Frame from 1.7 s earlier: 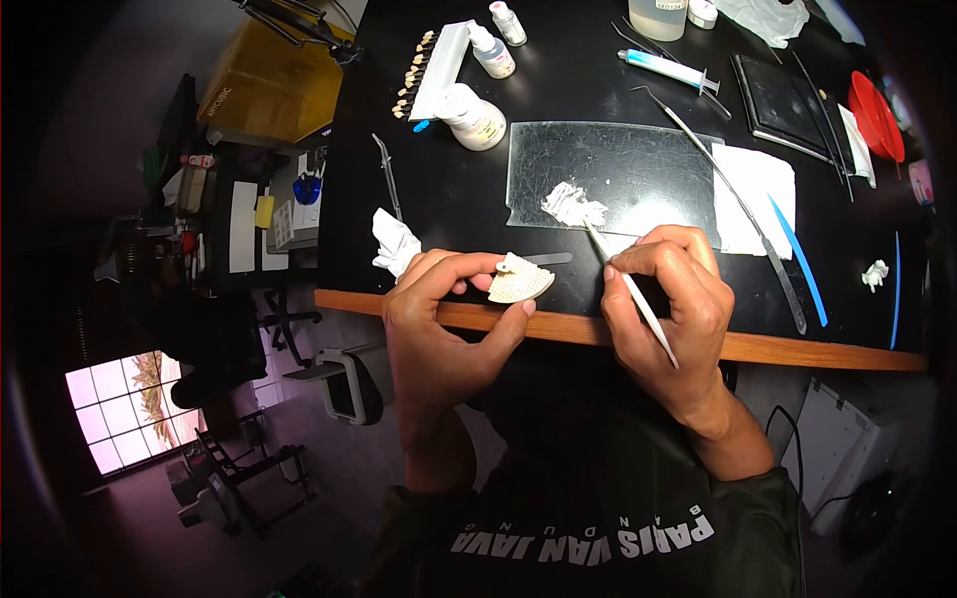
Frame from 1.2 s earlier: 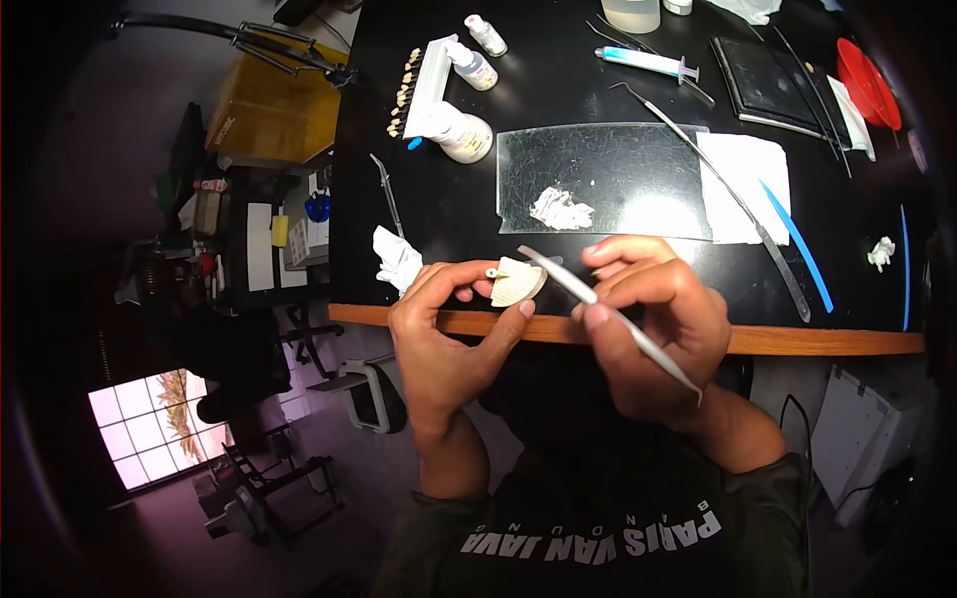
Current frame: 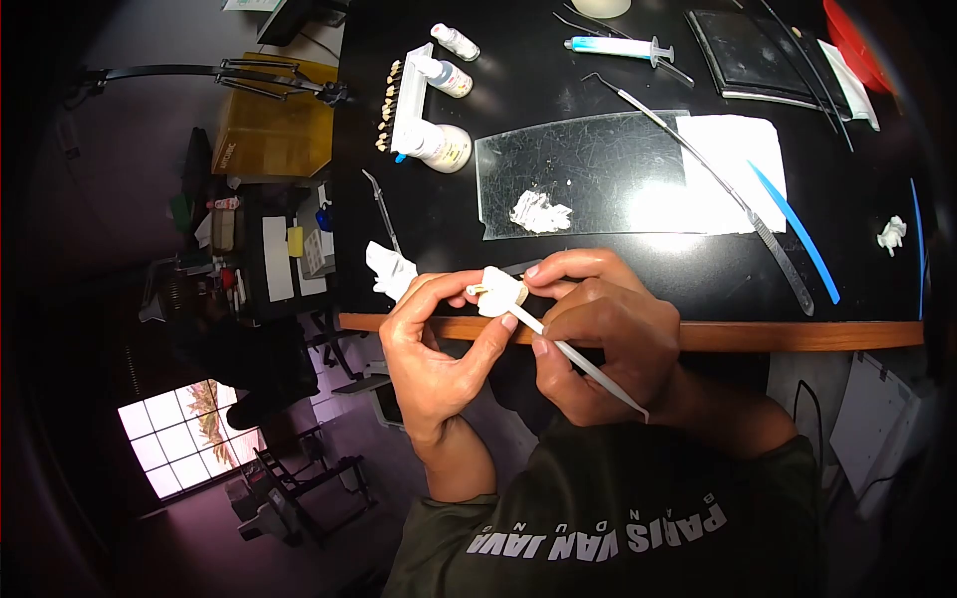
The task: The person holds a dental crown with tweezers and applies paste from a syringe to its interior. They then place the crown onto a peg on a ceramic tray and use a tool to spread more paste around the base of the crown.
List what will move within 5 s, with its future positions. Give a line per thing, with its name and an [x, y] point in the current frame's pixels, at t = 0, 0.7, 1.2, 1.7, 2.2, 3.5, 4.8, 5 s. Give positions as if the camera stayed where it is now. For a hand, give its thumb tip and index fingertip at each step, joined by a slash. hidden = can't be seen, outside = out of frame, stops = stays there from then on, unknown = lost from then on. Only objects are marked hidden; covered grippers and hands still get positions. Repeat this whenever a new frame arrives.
white-handled dental spreading tool: [564, 348] [561, 350] [561, 351] [561, 353] [576, 324] [554, 352] [595, 287] [601, 289]
right hand: [540, 335]/[551, 330] [539, 336]/[550, 334] [541, 337]/[554, 337] [542, 337]/[553, 338] [564, 310]/[573, 311] [540, 345]/[545, 345] [581, 271]/[585, 269] [585, 274]/[588, 272]

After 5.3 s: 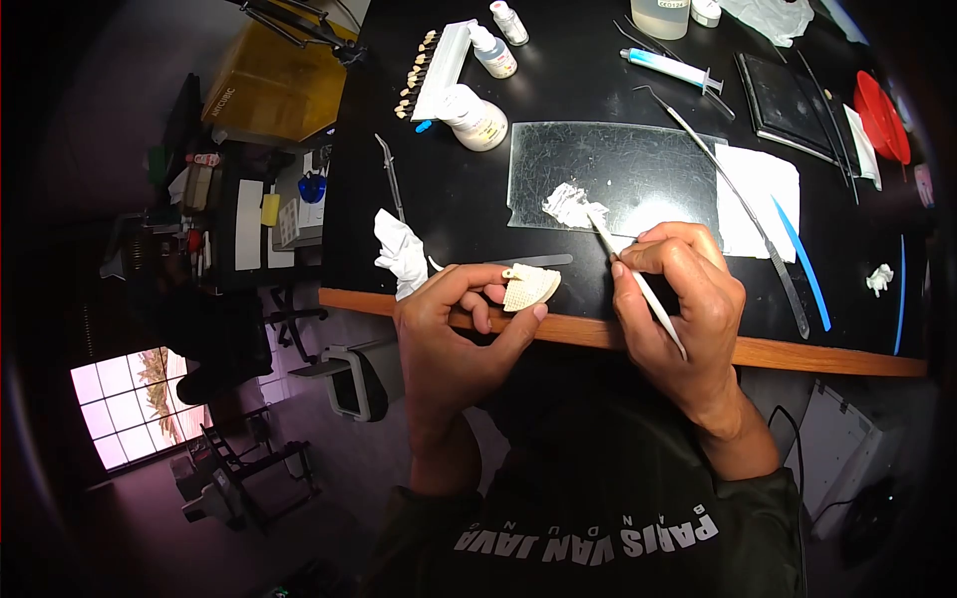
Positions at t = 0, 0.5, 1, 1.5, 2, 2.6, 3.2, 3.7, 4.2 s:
white-handled dental spreading tool: [639, 283] [640, 286] [643, 288] [619, 338] [603, 354] stops
right hand: [624, 270]/[630, 269] [626, 274]/[632, 272] [630, 276]/[636, 276] [606, 323]/[618, 325] [583, 335]/[594, 343] stops

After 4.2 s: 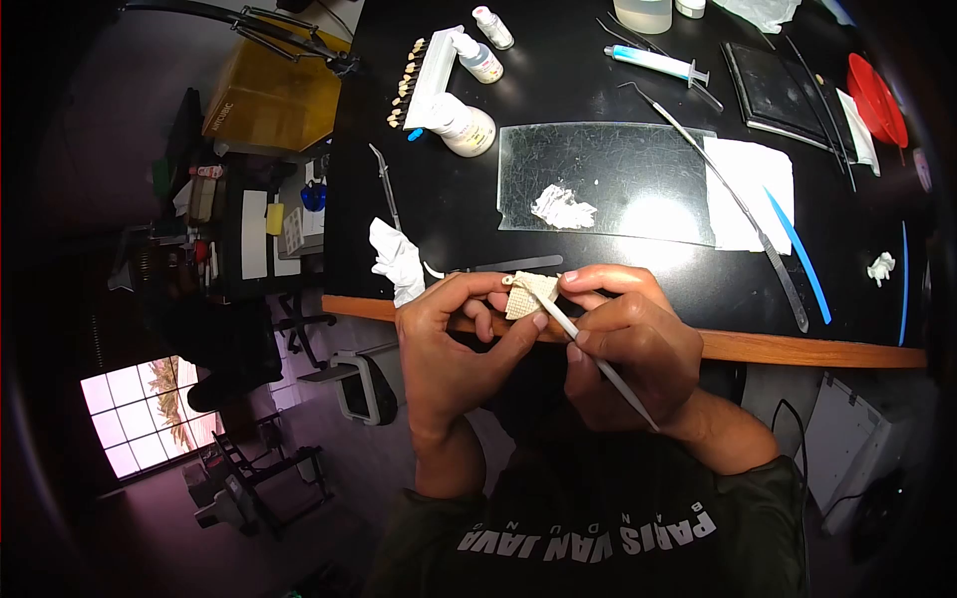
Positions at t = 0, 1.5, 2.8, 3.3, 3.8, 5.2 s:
white-handled dental spreading tool: [588, 350] [621, 286] [628, 295] [610, 345] stops
right hand: [569, 333]/[581, 342] [608, 272]/[614, 273] [607, 282]/[614, 287] [601, 336]/[601, 328] [587, 335]/[596, 333] [585, 329]/[593, 330]

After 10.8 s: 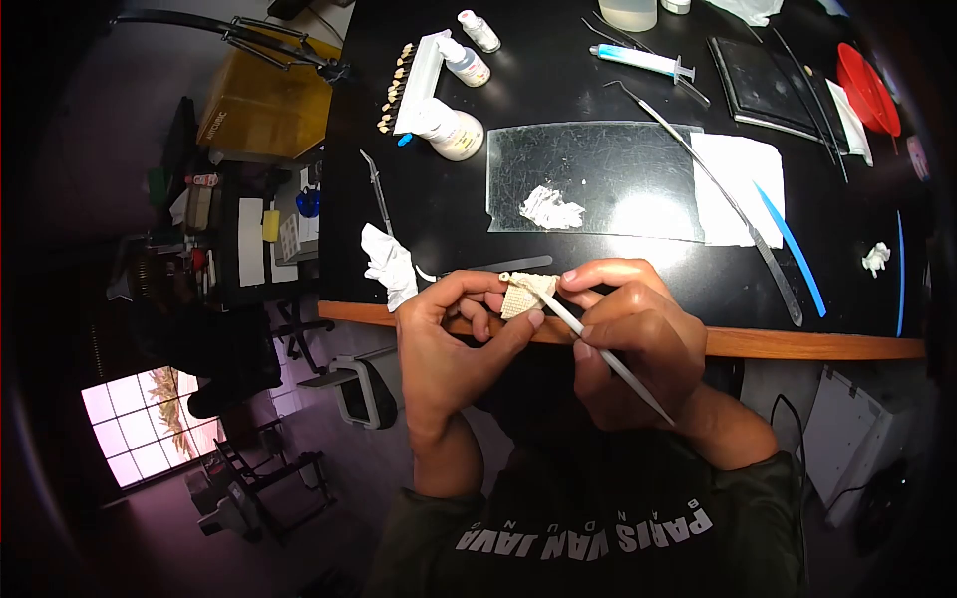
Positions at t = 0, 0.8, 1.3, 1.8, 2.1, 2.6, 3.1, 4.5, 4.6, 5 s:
white-handled dental spreading tool: [600, 348] [604, 347] [625, 289] [604, 312] [585, 341] [580, 349] [578, 347] [575, 344] [575, 344] [603, 347]
left hand: [533, 317]/[507, 289] [541, 306]/[508, 289] [530, 307]/[488, 299] [526, 301]/[481, 296] [529, 304]/[486, 298] [528, 309]/[488, 298] [529, 308]/[487, 297] [528, 310]/[486, 298] [527, 308]/[487, 299] [525, 311]/[482, 293]
right hand: [578, 329]/[588, 333] [581, 331]/[594, 334] [605, 278]/[614, 279] [585, 300]/[597, 306] [557, 321]/[577, 328] [558, 327]/[576, 338] [556, 326]/[574, 336] [556, 326]/[572, 336] [556, 326]/[572, 336] [582, 335]/[595, 336]

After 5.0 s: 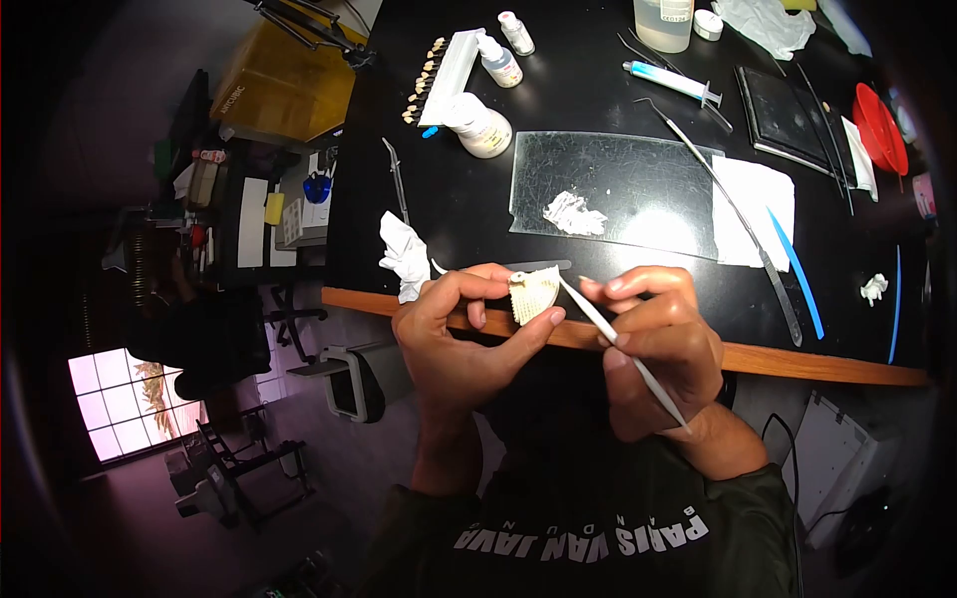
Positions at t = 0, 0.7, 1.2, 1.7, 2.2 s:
wedge-shaped ceramic honeycomb tray with crown on peg: [534, 295] [523, 303] [533, 309] [539, 301] [486, 298]
white-handled dental spreading tool: [625, 351] [648, 342] [648, 346] [651, 342] [640, 261]
left hand: [543, 313]/[503, 291] [540, 315]/[491, 304] [541, 326]/[498, 314] [539, 312]/[497, 312] [499, 312]/[453, 307]
right hand: [604, 339]/[619, 340] [635, 333]/[645, 333] [628, 328]/[640, 327] [629, 319]/[636, 315] [627, 285]/[632, 247]

